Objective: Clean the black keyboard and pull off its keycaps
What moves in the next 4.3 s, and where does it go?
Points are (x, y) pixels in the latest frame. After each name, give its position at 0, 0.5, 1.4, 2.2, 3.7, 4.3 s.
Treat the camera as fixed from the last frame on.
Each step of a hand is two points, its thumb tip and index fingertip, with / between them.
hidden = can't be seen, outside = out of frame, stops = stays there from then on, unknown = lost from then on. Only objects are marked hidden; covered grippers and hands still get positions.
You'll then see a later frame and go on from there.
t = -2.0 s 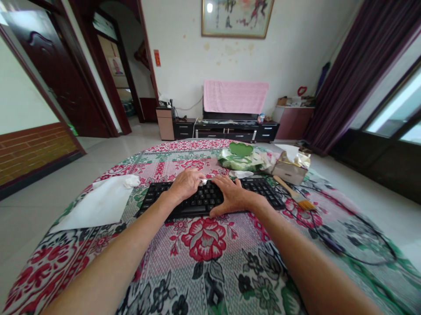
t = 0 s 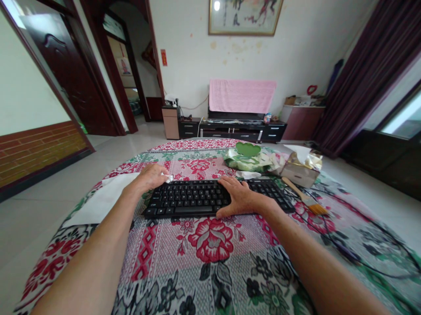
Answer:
small crumpled white wipe: (169, 179) (194, 178) (201, 178) (210, 179) (158, 177) (158, 185)
left hand: (168, 178)/(168, 178) (189, 177)/(193, 178) (197, 178)/(201, 179) (207, 177)/(208, 181) (154, 179)/(156, 180) (156, 185)/(157, 185)

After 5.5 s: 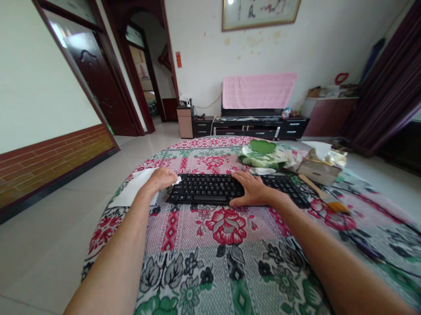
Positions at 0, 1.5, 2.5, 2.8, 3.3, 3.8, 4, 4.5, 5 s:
small crumpled white wipe: (178, 180) (200, 180) (222, 186) (216, 186) (204, 188) (200, 188) (200, 188) (193, 190) (192, 191)
left hand: (176, 181)/(177, 182) (196, 180)/(199, 181) (216, 184)/(219, 186) (212, 185)/(217, 187) (201, 187)/(206, 189) (197, 186)/(201, 188) (196, 186)/(200, 186) (188, 187)/(193, 188) (188, 189)/(192, 190)
right hand: (232, 204)/(229, 176) (232, 205)/(230, 176) (232, 205)/(230, 175) (232, 206)/(230, 175) (232, 206)/(230, 175) (234, 206)/(231, 175) (237, 203)/(236, 179) (236, 206)/(236, 185) (235, 206)/(236, 185)

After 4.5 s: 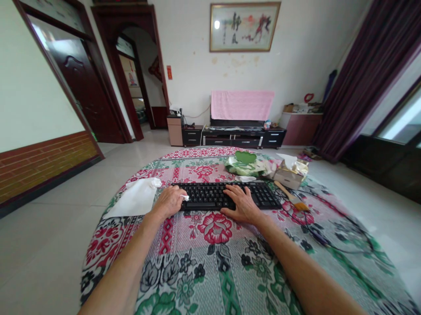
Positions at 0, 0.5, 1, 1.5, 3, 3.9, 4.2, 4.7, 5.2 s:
small crumpled white wipe: (185, 198) (185, 199) (194, 200) (208, 202) (178, 195) (184, 195) (185, 198) (192, 197) (206, 195)
left hand: (181, 196)/(185, 197) (181, 197)/(184, 198) (192, 199)/(196, 201) (204, 200)/(208, 202) (177, 194)/(178, 194) (183, 194)/(185, 195) (182, 197)/(186, 198) (192, 196)/(194, 196) (203, 195)/(207, 196)

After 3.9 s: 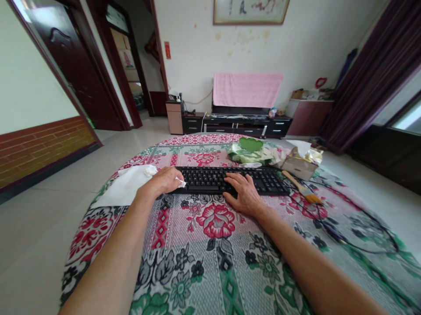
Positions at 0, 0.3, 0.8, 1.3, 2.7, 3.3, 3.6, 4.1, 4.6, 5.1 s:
small crumpled white wipe: (182, 184) (183, 187) (191, 186) (207, 184) (181, 185) (211, 186) (221, 179) (216, 193) (203, 189) (227, 190)
left hand: (180, 183)/(183, 184) (180, 186)/(184, 187) (191, 185)/(194, 185) (203, 184)/(207, 186) (176, 186)/(179, 187) (210, 187)/(209, 186) (201, 182)/(206, 175) (201, 193)/(200, 177) (193, 194)/(199, 176) (192, 193)/(199, 176)
right hand: (226, 194)/(224, 181) (224, 194)/(221, 183) (224, 194)/(221, 183) (225, 194)/(221, 183) (226, 194)/(221, 183) (215, 191)/(213, 182) (226, 181)/(221, 179) (222, 193)/(217, 193) (210, 193)/(205, 191) (233, 192)/(230, 191)

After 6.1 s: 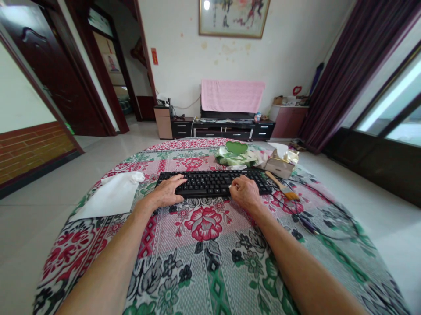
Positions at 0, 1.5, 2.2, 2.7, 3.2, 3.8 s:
small crumpled white wipe: (231, 187) (187, 193) (179, 192) (168, 195) (161, 196) (196, 194)
left hand: (180, 197)/(189, 180) (157, 179)/(164, 176) (156, 180)/(162, 175) stops
right hand: (235, 186)/(233, 188) (192, 194)/(189, 195) (182, 193)/(179, 194) (170, 195)/(170, 194) (162, 196)/(162, 195) (202, 196)/(198, 195)

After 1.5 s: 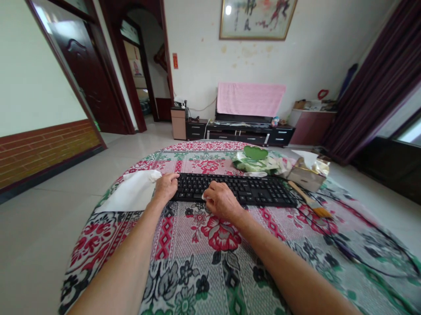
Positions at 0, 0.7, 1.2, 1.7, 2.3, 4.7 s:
small crumpled white wipe: (204, 197) (196, 195) (185, 197) (178, 197) (213, 198) (286, 187)
right hand: (209, 199)/(206, 199) (198, 197)/(196, 197) (187, 197)/(186, 196) (179, 197)/(178, 196) (219, 202)/(214, 200) (292, 189)/(287, 187)

